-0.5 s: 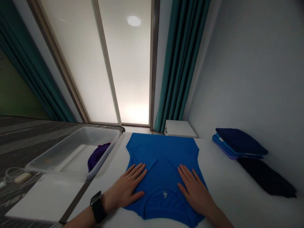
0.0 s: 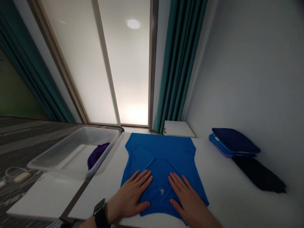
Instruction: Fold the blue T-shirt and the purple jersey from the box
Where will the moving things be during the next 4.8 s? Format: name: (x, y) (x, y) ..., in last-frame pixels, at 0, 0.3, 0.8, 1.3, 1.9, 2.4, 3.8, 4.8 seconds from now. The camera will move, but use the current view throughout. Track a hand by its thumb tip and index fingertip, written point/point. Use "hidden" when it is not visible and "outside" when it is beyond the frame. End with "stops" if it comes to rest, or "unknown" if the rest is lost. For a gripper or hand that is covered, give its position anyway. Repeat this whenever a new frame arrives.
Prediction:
blue T-shirt: (161, 166) (161, 166) (162, 166) (162, 166) (161, 160) (161, 160) (162, 166) (160, 169)
left hand: (149, 206)/(156, 178) (148, 220)/(150, 203) (142, 212)/(143, 214) (141, 199)/(142, 203) (147, 163)/(147, 165) (133, 164)/(129, 169) (129, 184)/(131, 175) (145, 179)/(144, 165)
right hand: (171, 200)/(167, 177) (175, 214)/(172, 202) (189, 222)/(183, 215) (189, 206)/(187, 211) (176, 165)/(174, 165) (193, 165)/(194, 170) (193, 194)/(193, 180) (174, 183)/(177, 168)

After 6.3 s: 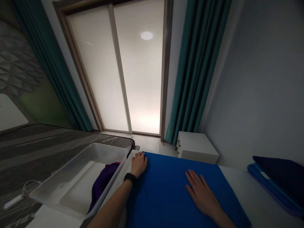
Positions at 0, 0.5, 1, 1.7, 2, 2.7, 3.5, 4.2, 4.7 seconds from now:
blue T-shirt: (175, 198) (176, 199) (177, 199) (175, 202) (174, 201) (174, 203) (177, 207) (177, 204) (177, 204)
left hand: (146, 158)/(145, 155) (144, 152)/(143, 153) (146, 153)/(146, 153) (148, 167)/(148, 167) (150, 168)/(150, 168) (151, 169)/(150, 169) (151, 168)/(151, 167) (144, 155)/(144, 154) (145, 158)/(146, 156)
right hand: (185, 187)/(185, 173) (185, 186)/(185, 173) (186, 188)/(186, 174) (212, 173)/(209, 168) (218, 167)/(219, 167) (217, 179)/(213, 177) (215, 187)/(208, 182) (217, 196)/(214, 196) (216, 196)/(213, 196)

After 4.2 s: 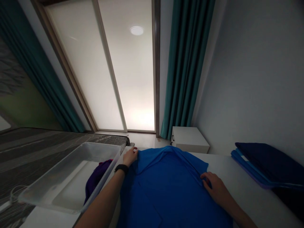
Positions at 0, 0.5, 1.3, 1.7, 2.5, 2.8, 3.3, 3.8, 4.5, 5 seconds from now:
left hand: (137, 151)/(137, 150) (138, 154)/(139, 152) (141, 157)/(142, 154) (150, 164)/(152, 163) (135, 141)/(135, 140) (133, 135)/(132, 134) (132, 136)/(130, 137) (137, 132)/(134, 132) (135, 135)/(133, 136) (132, 154)/(131, 157)
right hand: (204, 180)/(201, 181) (203, 180)/(201, 180) (209, 171)/(206, 169) (210, 163)/(210, 165) (210, 144)/(213, 146) (216, 141)/(219, 142) (216, 145)/(219, 147) (210, 138)/(212, 139) (208, 140)/(211, 141) (216, 162)/(216, 163)

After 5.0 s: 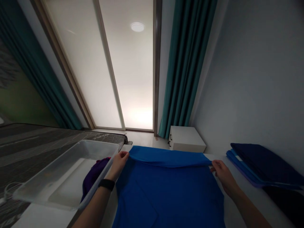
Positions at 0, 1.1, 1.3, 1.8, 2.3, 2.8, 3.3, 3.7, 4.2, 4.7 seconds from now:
left hand: (130, 152)/(128, 155) (127, 160)/(126, 161) (127, 161)/(126, 162) (127, 161)/(126, 164) (127, 162)/(125, 165) (126, 161)/(124, 164) (125, 163)/(124, 166) (125, 165)/(124, 168) (123, 166)/(122, 170) (126, 154)/(127, 155)
right hand: (211, 161)/(212, 162) (212, 175)/(212, 174) (213, 175)/(212, 174) (214, 176)/(213, 174) (214, 176)/(213, 176) (216, 176)/(216, 175) (217, 181)/(216, 182) (217, 183)/(216, 184) (216, 183)/(215, 184) (214, 175)/(214, 175)

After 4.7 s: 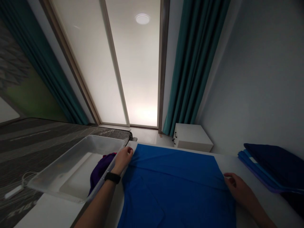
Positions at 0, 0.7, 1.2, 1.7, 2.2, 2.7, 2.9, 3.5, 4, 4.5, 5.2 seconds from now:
left hand: (132, 151)/(132, 151) (139, 143)/(137, 146) (137, 142)/(137, 144) (137, 149)/(137, 146) (132, 158)/(133, 156) (130, 159)/(129, 158) (130, 161)/(130, 159) (137, 160)/(138, 157) (161, 160)/(160, 152) (153, 158)/(151, 150) (150, 170)/(149, 172)
right hand: (225, 176)/(224, 176) (215, 157)/(214, 161) (214, 156)/(213, 159) (221, 168)/(219, 166) (227, 179)/(223, 173) (227, 182)/(224, 181) (227, 183)/(224, 182) (224, 179)/(220, 177) (189, 161)/(189, 154) (188, 162)/(190, 154) unknown

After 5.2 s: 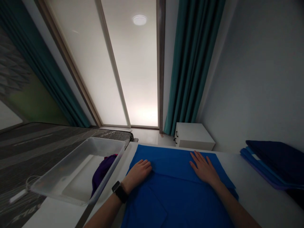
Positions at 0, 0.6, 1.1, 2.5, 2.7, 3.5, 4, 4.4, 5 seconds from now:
blue T-shirt: (178, 190) (175, 190) (175, 190) (175, 190) (176, 187) (176, 184) (177, 191) (179, 209) outside
left hand: (151, 170)/(150, 173) (169, 162)/(171, 152) (167, 157)/(165, 149) (140, 148)/(140, 144) (136, 145)/(138, 144) (137, 144)/(138, 144) (134, 148)/(136, 145) (127, 155)/(128, 152) (114, 192)/(115, 187)

